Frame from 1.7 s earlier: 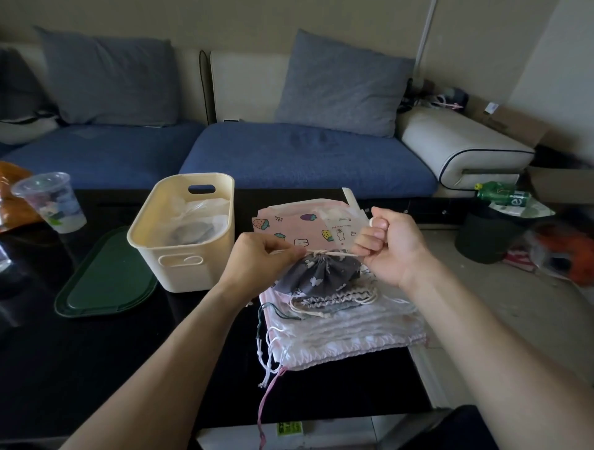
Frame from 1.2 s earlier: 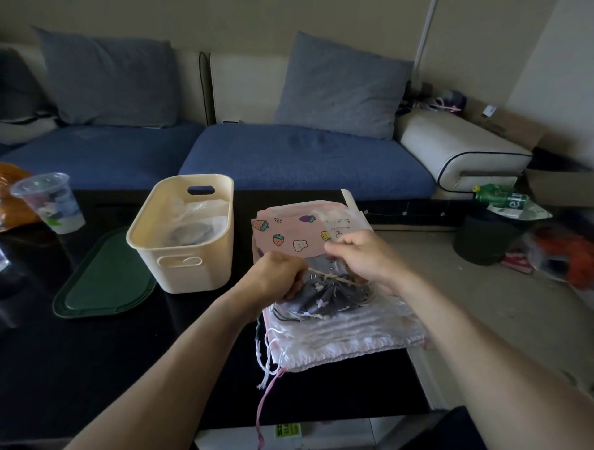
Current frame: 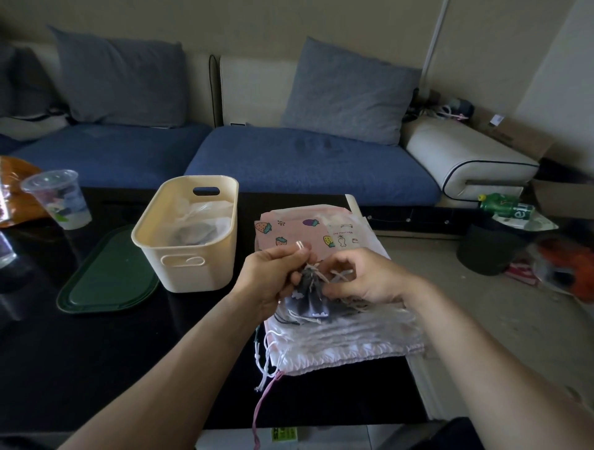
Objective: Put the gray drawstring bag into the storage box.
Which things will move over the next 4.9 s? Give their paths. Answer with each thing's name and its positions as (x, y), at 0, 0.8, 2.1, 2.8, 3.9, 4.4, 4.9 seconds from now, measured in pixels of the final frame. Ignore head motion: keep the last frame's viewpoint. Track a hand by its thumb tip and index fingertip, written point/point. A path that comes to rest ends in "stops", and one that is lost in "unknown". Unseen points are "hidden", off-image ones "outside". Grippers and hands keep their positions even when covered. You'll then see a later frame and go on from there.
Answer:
gray drawstring bag: (311, 299) (327, 296) (331, 303) (328, 300) (321, 301) (319, 298) (314, 300)
left hand: (309, 253)/(314, 257) (318, 259)/(323, 272) (323, 271)/(324, 274) (321, 259)/(324, 262) (319, 266)/(318, 262) (313, 254)/(320, 261) (310, 247)/(310, 267)
right hand: (319, 293)/(318, 277) (324, 257)/(328, 261) (331, 270)/(335, 271) (323, 257)/(332, 258) (323, 271)/(330, 276) (325, 269)/(326, 260) (316, 269)/(328, 276)

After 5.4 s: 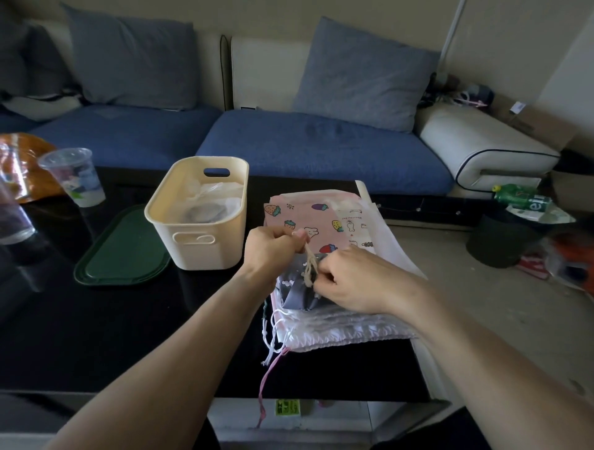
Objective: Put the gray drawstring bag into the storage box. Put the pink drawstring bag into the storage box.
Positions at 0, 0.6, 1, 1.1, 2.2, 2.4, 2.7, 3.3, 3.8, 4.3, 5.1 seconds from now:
gray drawstring bag: (299, 286) (296, 282) (329, 261) (320, 252) (277, 198) (254, 173) (222, 171) (209, 173) (197, 170) (210, 193) (211, 195)
left hand: (301, 228)/(306, 243) (309, 228)/(310, 242) (318, 249)/(314, 263) (304, 224)/(308, 239) (243, 194)/(243, 201) (190, 191)/(186, 181) (191, 200)/(194, 199) (187, 203)/(191, 207) (189, 195)/(191, 205) (190, 197)/(190, 209) (182, 176)/(189, 185)
right hand: (310, 277)/(338, 294) (315, 276)/(339, 290) (341, 220)/(342, 242) (331, 241)/(338, 244) (274, 195)/(277, 189) (250, 156)/(257, 138) (220, 145)/(197, 150) (210, 164)/(210, 164) (187, 175)/(200, 164) (184, 208)/(209, 195) (202, 164)/(209, 179)

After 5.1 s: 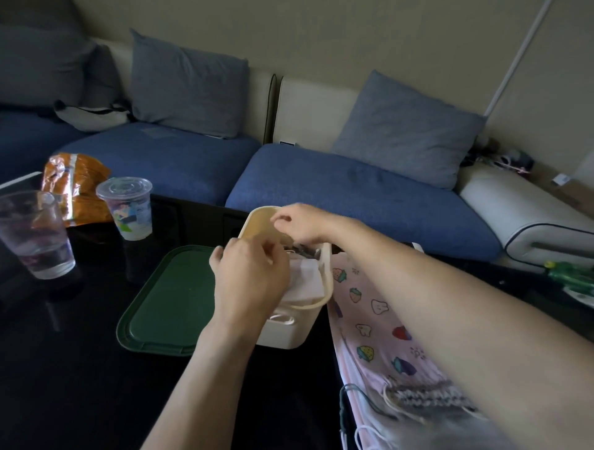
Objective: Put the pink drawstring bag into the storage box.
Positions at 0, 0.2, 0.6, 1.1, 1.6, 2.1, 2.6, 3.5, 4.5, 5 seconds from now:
pink strawberry-print drawstring bag: (376, 325) (376, 325) (376, 325) (391, 323) (402, 312) (411, 314) (424, 312) (434, 343) (464, 364) (445, 361)
left hand: (272, 243)/(276, 252) (315, 240)/(319, 253) (408, 392)/(398, 366) (397, 377)/(376, 373) (370, 334)/(372, 354) (362, 331)/(381, 348) (387, 292)/(363, 331) (396, 311)/(414, 334) (442, 325)/(461, 338) (432, 391)/(418, 343)
right hand: (278, 220)/(281, 236) (338, 220)/(329, 217) (437, 346)/(435, 352) (455, 374)/(433, 370) (464, 335)/(465, 348) (466, 348)/(462, 353) (505, 336)/(506, 364) (478, 320)/(499, 337) (420, 423)/(405, 409) (422, 374)/(414, 403)

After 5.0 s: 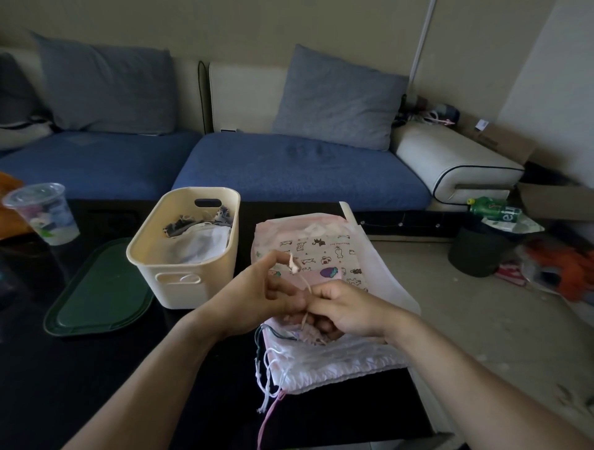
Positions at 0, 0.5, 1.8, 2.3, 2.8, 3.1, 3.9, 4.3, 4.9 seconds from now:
pink strawberry-print drawstring bag: (316, 280) (291, 294) (306, 309) (318, 309) (314, 313) (311, 311) (308, 307) (308, 300) (309, 301)
left hand: (303, 304)/(297, 272) (284, 274)/(273, 277) (317, 301)/(311, 301) (321, 286)/(325, 287) (310, 300)/(292, 303) (298, 288)/(280, 288) (293, 271)/(290, 291) (296, 273)/(293, 283) (279, 273)/(272, 291)
right hand: (293, 293)/(297, 318) (300, 275)/(291, 285) (303, 266)/(294, 276) (310, 261)/(302, 282) (308, 263)/(307, 275) (300, 295)/(307, 286) (318, 265)/(342, 291) (362, 229)/(376, 251) (338, 252)/(353, 270)

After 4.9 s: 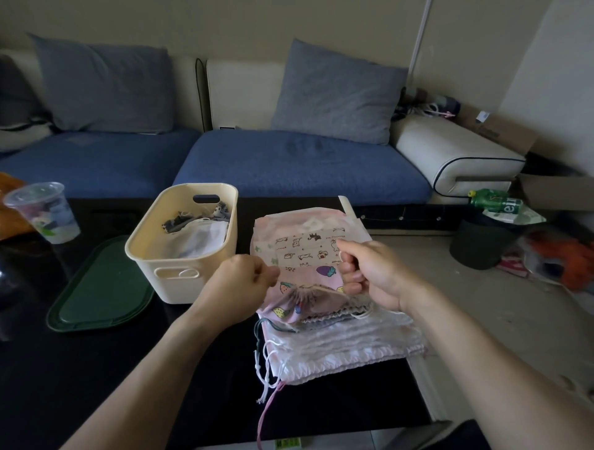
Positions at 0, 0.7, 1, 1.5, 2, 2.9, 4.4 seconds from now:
pink strawberry-print drawstring bag: (306, 293) (312, 297) (302, 300) (301, 309) (315, 306) (317, 315) (309, 314)
left hand: (276, 266)/(270, 283) (292, 281)/(280, 305) (289, 266)/(281, 297) (287, 266)/(301, 270) (301, 272)/(308, 277) (307, 289)/(314, 300) (307, 271)/(303, 269)
right hand: (335, 244)/(350, 262) (331, 273)/(328, 261) (304, 291)/(317, 302) (301, 291)/(316, 293) (319, 272)/(324, 279) (314, 294)/(314, 285) (303, 286)/(311, 284)

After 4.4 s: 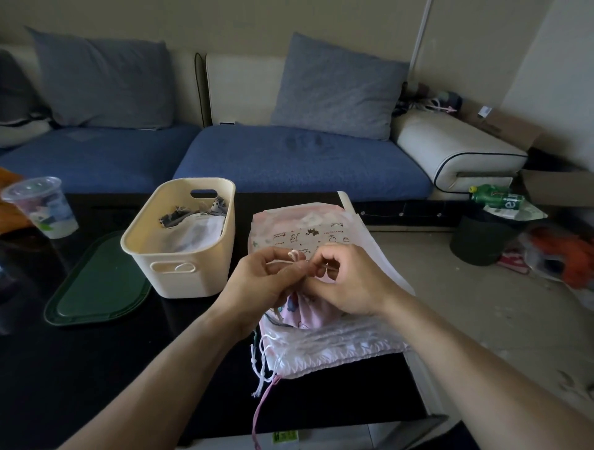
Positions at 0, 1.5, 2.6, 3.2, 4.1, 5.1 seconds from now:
pink strawberry-print drawstring bag: (304, 308) (308, 299) (287, 312) (283, 315) (295, 272) (194, 187)
left hand: (303, 266)/(299, 263) (300, 257)/(296, 259) (290, 259)/(284, 275) (288, 260)/(282, 270) (274, 235)/(251, 223) (133, 224)/(127, 206)
right hand: (299, 280)/(307, 278) (303, 265)/(300, 270) (304, 296)/(325, 306) (297, 310)/(321, 323) (319, 269)/(324, 224) (214, 167)/(215, 173)

